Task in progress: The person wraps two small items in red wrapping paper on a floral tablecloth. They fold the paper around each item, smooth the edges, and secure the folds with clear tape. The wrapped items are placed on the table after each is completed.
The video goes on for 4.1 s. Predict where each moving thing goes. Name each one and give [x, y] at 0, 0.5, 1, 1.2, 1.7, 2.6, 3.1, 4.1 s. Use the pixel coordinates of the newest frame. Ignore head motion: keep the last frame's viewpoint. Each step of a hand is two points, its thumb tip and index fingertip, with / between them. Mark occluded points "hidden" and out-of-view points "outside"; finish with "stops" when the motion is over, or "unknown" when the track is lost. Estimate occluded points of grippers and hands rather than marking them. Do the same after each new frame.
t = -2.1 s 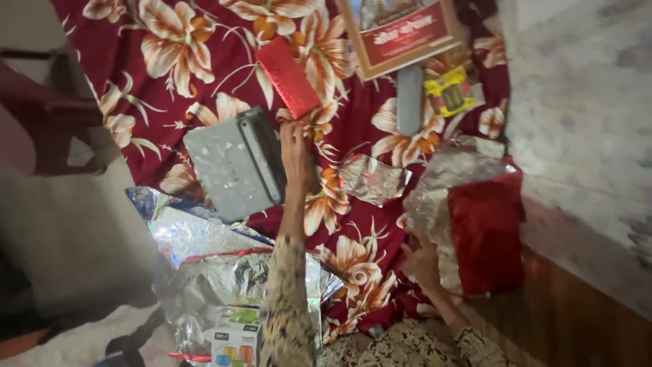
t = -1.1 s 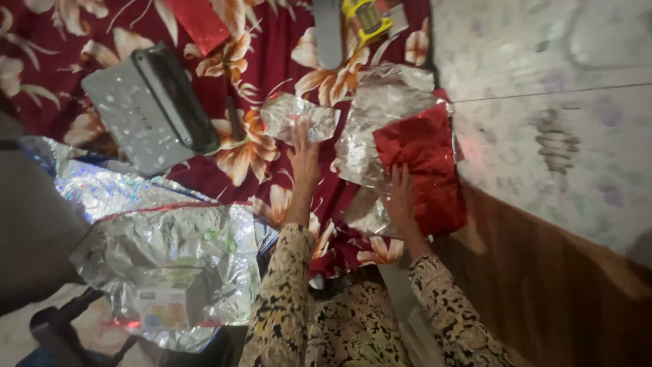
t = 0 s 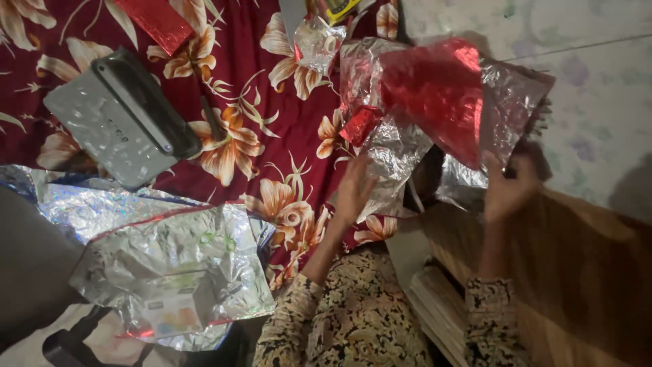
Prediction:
large crinkled red foil sheet: [453, 100] [465, 127] [426, 127] stops
rectangular red and silver wrapping sheet: [392, 158] [389, 175] [317, 156] [276, 142] [265, 158] [264, 149] [279, 155] [272, 143]
small yellow box: [338, 7] [338, 7] [338, 7] [338, 7] [338, 7] outside [335, 4] [285, 175]
left hand: [377, 175]/[372, 157] [384, 205]/[358, 144] [280, 206]/[257, 171] [251, 211]/[243, 197] [249, 202]/[251, 206] [281, 198]/[259, 189] [293, 208]/[267, 195] [292, 215]/[279, 211]
right hand: [493, 158]/[506, 158] [490, 198]/[490, 181] [356, 148]/[341, 162] [319, 143]/[317, 141] [297, 137]/[301, 141] [326, 20]/outside [309, 35]/outside [295, 198]/[264, 176]

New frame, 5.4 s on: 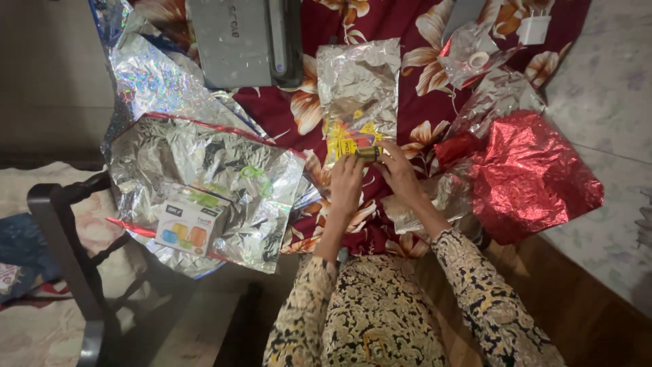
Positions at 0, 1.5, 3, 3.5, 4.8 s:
rectangular red and silver wrapping sheet: [358, 102] [366, 101] [369, 115] [362, 102] [364, 95]
small yellow box: [356, 144] [357, 144] [358, 150] [363, 138] [361, 119]
left hand: [360, 174]/[361, 158] [367, 154]/[371, 144] [337, 166]/[329, 156] [355, 159]/[367, 130] [361, 151]/[345, 115]
right hand: [376, 166]/[374, 154] [389, 147]/[389, 148] [377, 162]/[387, 149] [388, 178]/[396, 165] [384, 124]/[383, 120]

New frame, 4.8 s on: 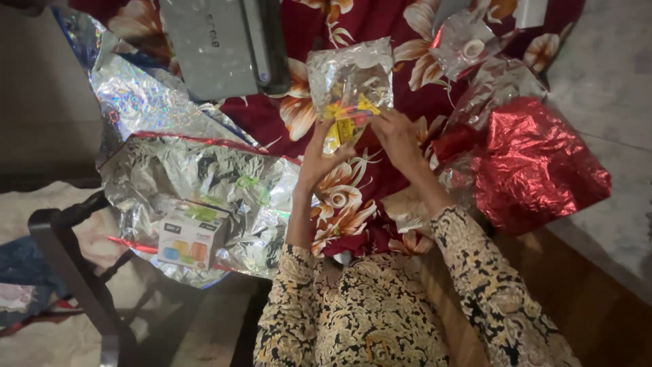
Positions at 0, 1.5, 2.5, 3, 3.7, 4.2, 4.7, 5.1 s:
rectangular red and silver wrapping sheet: [350, 97] [351, 105] [348, 97] [357, 107] [360, 121] [357, 121] [360, 119] [356, 128]
small yellow box: [349, 121] [345, 111] [351, 102] [367, 103] hidden hidden hidden hidden
left hand: [352, 154]/[333, 119] [353, 150]/[364, 118] [341, 145]/[356, 109] [352, 64]/[348, 37] [359, 135]/[362, 132] [356, 137]/[360, 130] [349, 133]/[355, 122] [317, 136]/[320, 124]
right hand: [373, 125]/[372, 121] [371, 115]/[372, 109] [367, 153]/[368, 124] [367, 160]/[363, 128] [358, 150]/[356, 141] [384, 152]/[388, 136] [372, 143]/[372, 119] [382, 149]/[374, 120]

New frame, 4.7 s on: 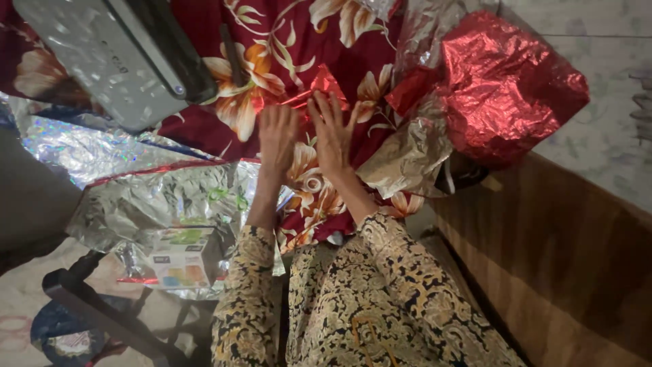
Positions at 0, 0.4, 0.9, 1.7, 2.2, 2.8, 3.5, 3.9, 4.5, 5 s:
rectangular red and silver wrapping sheet: [303, 102] [302, 113] [296, 114] [295, 110] [303, 115] [295, 111] [294, 122] [301, 122] [300, 120] [308, 120]
left hand: [290, 124]/[292, 110] [252, 140]/[250, 128] [256, 131]/[255, 125] [286, 150]/[288, 127] [293, 106]/[291, 104] [294, 122]/[294, 115] [308, 135]/[306, 126] [307, 135]/[306, 128] [309, 135]/[308, 126] [262, 152]/[270, 116]
right hand: [323, 123]/[310, 100] [335, 125]/[312, 100] [327, 123]/[313, 103] [324, 125]/[313, 105] [322, 131]/[320, 121] [314, 136]/[303, 117] [321, 131]/[320, 98] [330, 88]/[315, 87] [341, 118]/[330, 114] [337, 138]/[317, 121]

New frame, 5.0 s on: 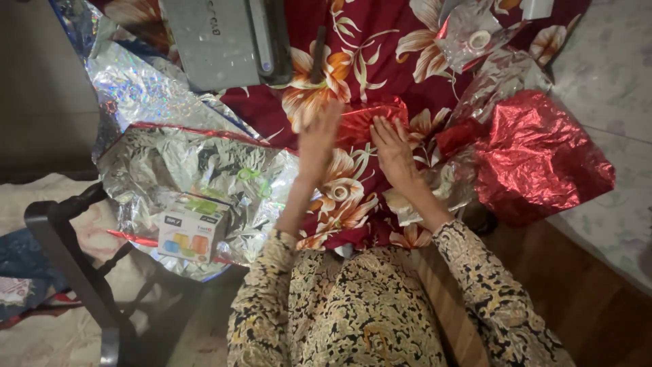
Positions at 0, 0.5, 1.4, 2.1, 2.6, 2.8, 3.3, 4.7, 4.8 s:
rectangular red and silver wrapping sheet: [365, 121] [360, 121] [357, 124] [358, 125] [357, 126] [368, 139] [361, 154] [352, 146] [353, 150]
left hand: [316, 135]/[340, 104] [296, 122]/[301, 114] [351, 145]/[353, 138] [357, 148]/[357, 131] [357, 145]/[353, 104] [361, 160]/[352, 115] [355, 149]/[351, 124] [220, 110]/[216, 106] [210, 88]/[206, 84]
right hand: [384, 146]/[373, 125] [389, 140]/[372, 124] [378, 143]/[368, 128] [381, 140]/[376, 134] [379, 142]/[375, 135] [382, 145]/[378, 136] [372, 142]/[373, 133] [364, 139]/[369, 129] [363, 140]/[368, 130]

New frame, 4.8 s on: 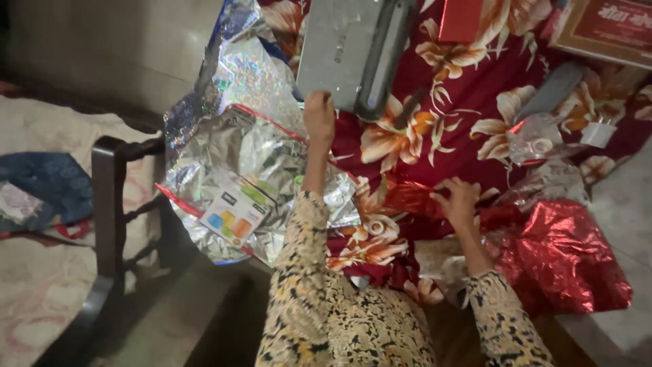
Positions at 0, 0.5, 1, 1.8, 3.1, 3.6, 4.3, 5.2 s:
left hand: [329, 98]/[328, 93] [342, 81]/[333, 69] [341, 95]/[340, 87] [424, 188]/[429, 187] [424, 178]/[423, 177] [421, 182]/[421, 182] [418, 189]/[418, 187] [410, 207]/[420, 188]
right hand: [429, 194]/[437, 187] [429, 195]/[438, 189] [432, 196]/[440, 189] [428, 193]/[442, 184] [422, 215]/[431, 197] [421, 215]/[430, 197] [413, 218]/[429, 195] [424, 222]/[455, 208]

